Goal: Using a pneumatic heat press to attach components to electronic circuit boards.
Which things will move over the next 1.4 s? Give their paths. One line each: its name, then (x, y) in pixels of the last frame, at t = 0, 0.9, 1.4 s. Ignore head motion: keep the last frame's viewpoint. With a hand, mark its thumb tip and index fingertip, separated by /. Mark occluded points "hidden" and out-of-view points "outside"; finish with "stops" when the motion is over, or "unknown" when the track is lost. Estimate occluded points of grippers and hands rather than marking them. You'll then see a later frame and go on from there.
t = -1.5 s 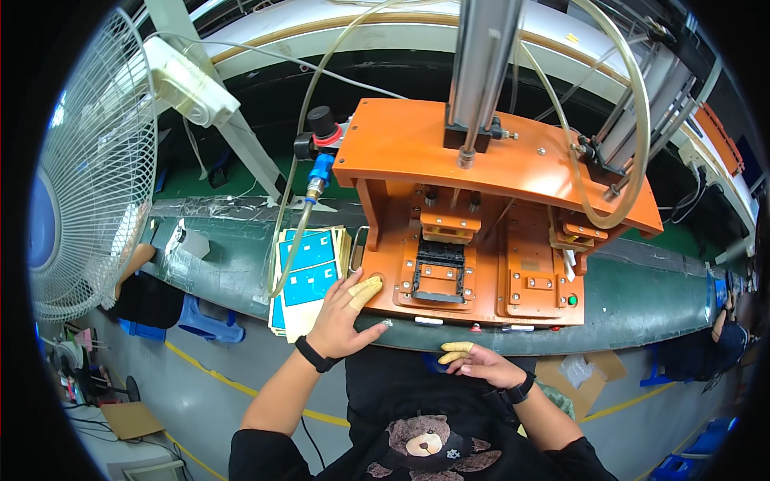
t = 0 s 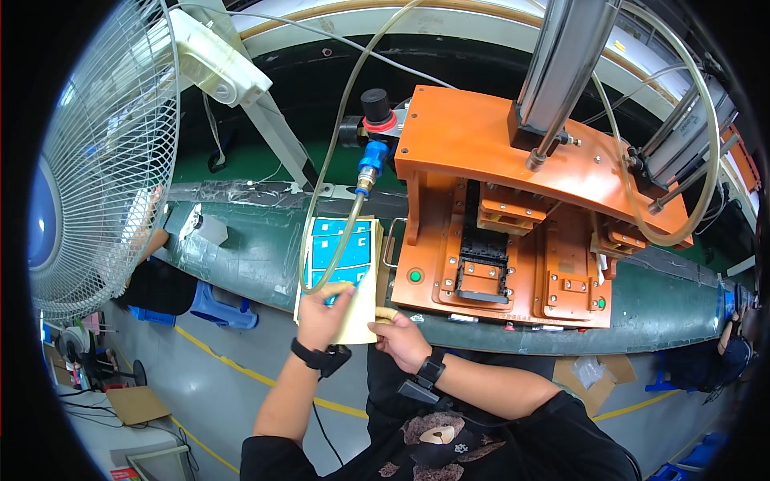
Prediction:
blue adhesive film piece: (339, 280) (313, 348) (456, 310)
black hinged fixture frame: (481, 281) (481, 281) (521, 283)
left hand: (351, 292)/(349, 287) (274, 347)/(280, 328) (424, 285)/(430, 272)
right hand: (369, 325)/(367, 316) (443, 349)/(448, 326) (540, 299)/(547, 282)

